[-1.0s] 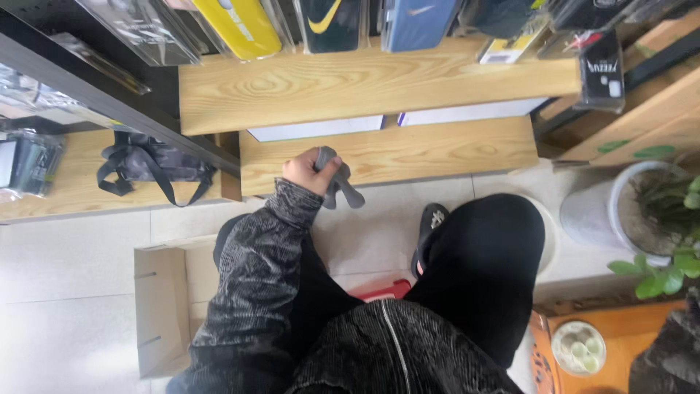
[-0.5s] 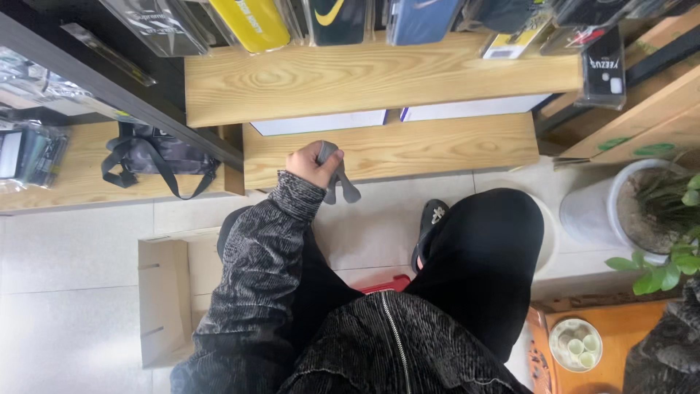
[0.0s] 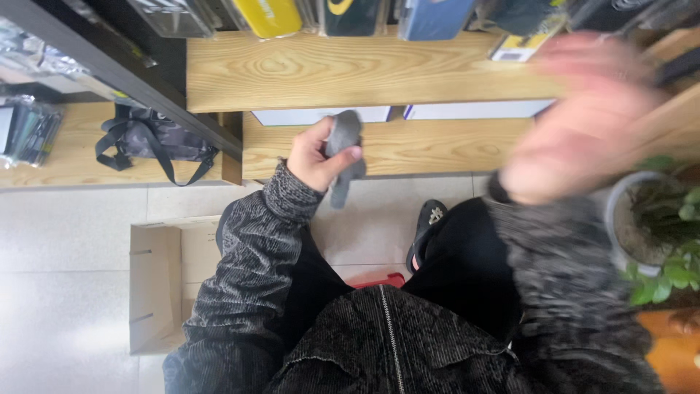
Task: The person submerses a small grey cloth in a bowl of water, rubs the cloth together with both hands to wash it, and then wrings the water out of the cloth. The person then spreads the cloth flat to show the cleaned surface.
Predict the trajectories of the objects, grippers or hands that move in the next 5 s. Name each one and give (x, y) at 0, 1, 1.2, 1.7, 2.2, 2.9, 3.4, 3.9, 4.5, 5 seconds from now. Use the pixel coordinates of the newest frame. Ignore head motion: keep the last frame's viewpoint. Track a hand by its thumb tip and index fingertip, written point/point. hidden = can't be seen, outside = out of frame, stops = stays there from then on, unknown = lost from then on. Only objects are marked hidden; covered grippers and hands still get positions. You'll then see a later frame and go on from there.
small grey cloth: (346, 151) (373, 116) (366, 113) (369, 104) (376, 107) (363, 138) (364, 136) (371, 130) (367, 138) (349, 113)
left hand: (361, 149)/(356, 139) (286, 75)/(298, 75) (297, 104)/(286, 85) (297, 111)/(279, 73) (282, 86)/(284, 73) (350, 148)/(351, 104) (345, 120)/(335, 113) (380, 143)/(375, 99) (347, 117)/(337, 114) (274, 91)/(266, 85)
right hand: (622, 134)/(560, 69) (442, 79)/(408, 82) (464, 66)/(403, 78) (434, 104)/(440, 72) (462, 85)/(464, 60) (395, 130)/(383, 111) (394, 138)/(396, 137) (381, 142)/(389, 136) (394, 145)/(394, 145) (420, 116)/(414, 111)

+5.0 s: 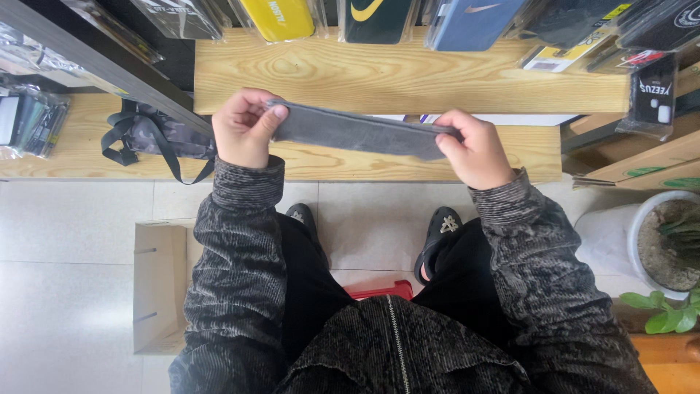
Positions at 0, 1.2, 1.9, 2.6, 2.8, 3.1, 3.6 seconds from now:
small grey cloth: (363, 131) (353, 129) (349, 134) (367, 130) (366, 126) (370, 126) (382, 129)
left hand: (284, 106)/(275, 99) (272, 95)/(264, 90) (258, 95)/(255, 91) (263, 97)/(265, 97) (261, 98)/(264, 98) (264, 100)/(267, 100) (278, 105)/(278, 100)
right hand: (439, 136)/(434, 131) (430, 145)/(434, 124) (432, 143)/(438, 113) (469, 116)/(471, 108) (460, 135)/(469, 118) (468, 115)/(476, 92) (483, 108)/(494, 100)

